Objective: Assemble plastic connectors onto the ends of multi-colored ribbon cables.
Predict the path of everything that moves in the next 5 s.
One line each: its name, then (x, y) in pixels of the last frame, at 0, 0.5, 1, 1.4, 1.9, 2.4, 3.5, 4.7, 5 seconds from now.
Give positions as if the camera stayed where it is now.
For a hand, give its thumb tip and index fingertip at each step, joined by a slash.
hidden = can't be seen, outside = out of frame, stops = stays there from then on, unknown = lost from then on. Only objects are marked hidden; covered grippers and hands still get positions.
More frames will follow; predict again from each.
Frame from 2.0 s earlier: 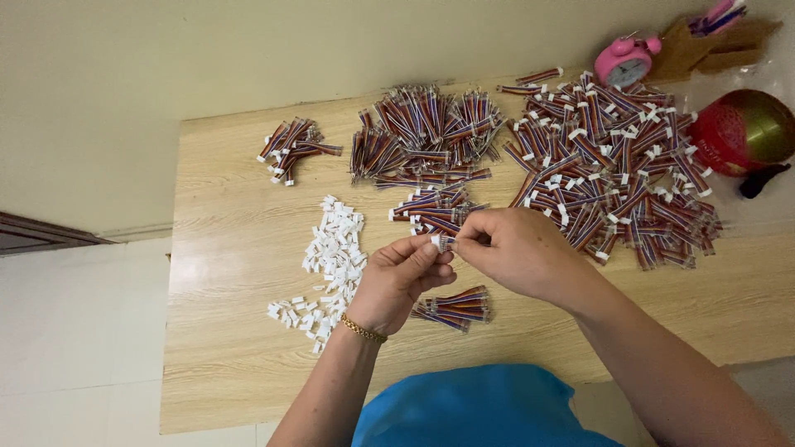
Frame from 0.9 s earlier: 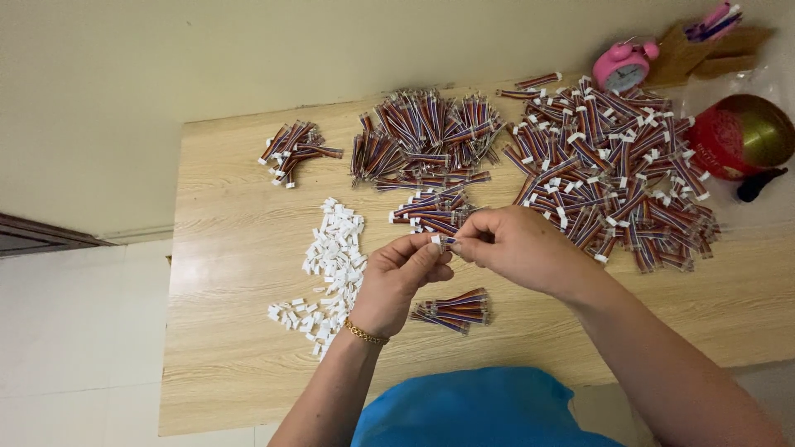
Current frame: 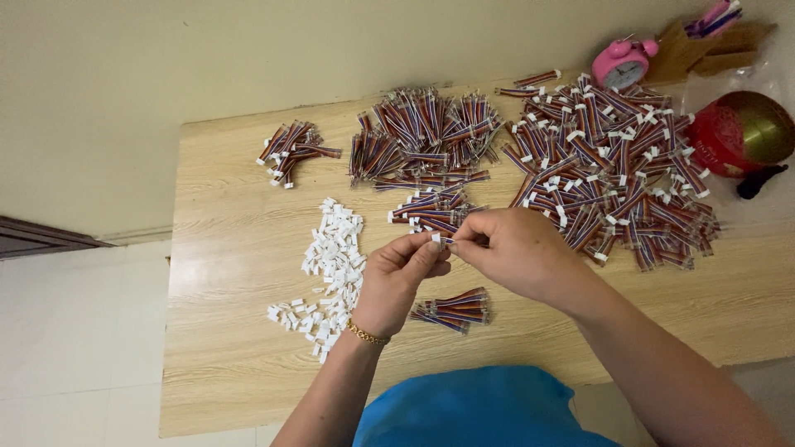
multi-colored ribbon cable: (450, 241) (447, 238) (447, 236) (453, 239) (450, 240) (451, 242) (452, 245) (449, 248) (434, 224)
left hand: (430, 247)/(437, 238) (431, 242)/(440, 234) (429, 241)/(438, 236) (433, 242)/(444, 235) (434, 245)/(445, 236) (436, 249)/(445, 239) (436, 250)/(445, 241) (435, 254)/(442, 245) (412, 235)/(409, 231)
right hand: (463, 252)/(461, 257) (461, 251)/(459, 254) (455, 249)/(456, 252) (464, 246)/(465, 256) (462, 246)/(462, 256) (467, 239)/(470, 260) (465, 244)/(469, 267) (453, 244)/(457, 265) (459, 243)/(464, 227)

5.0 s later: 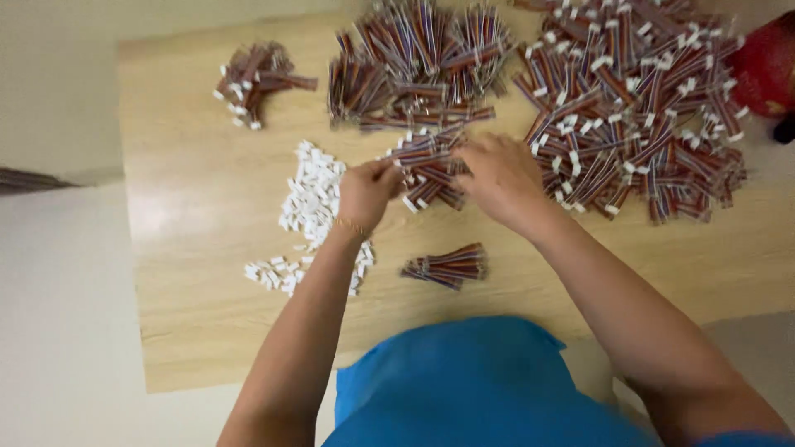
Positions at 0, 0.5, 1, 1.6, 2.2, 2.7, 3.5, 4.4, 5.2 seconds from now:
multi-colored ribbon cable: hidden (451, 244) (437, 182) (461, 196) (468, 202) (457, 209) (452, 218) (436, 233) (440, 213)
left hand: (404, 172)/(400, 166) (401, 188)/(395, 172) (456, 229)/(445, 198) (451, 218)/(462, 207) (448, 227)/(457, 235) (433, 226)/(444, 232) (440, 215)/(443, 230) (429, 235)/(430, 233) (346, 187)/(340, 187)
right hand: (457, 182)/(463, 163) (468, 252)/(472, 237) (459, 190)/(458, 182) (463, 195)/(453, 190) (492, 177)/(478, 173) (480, 194)/(475, 192) (470, 218)/(467, 231) (444, 238)/(447, 248) (451, 218)/(448, 229)

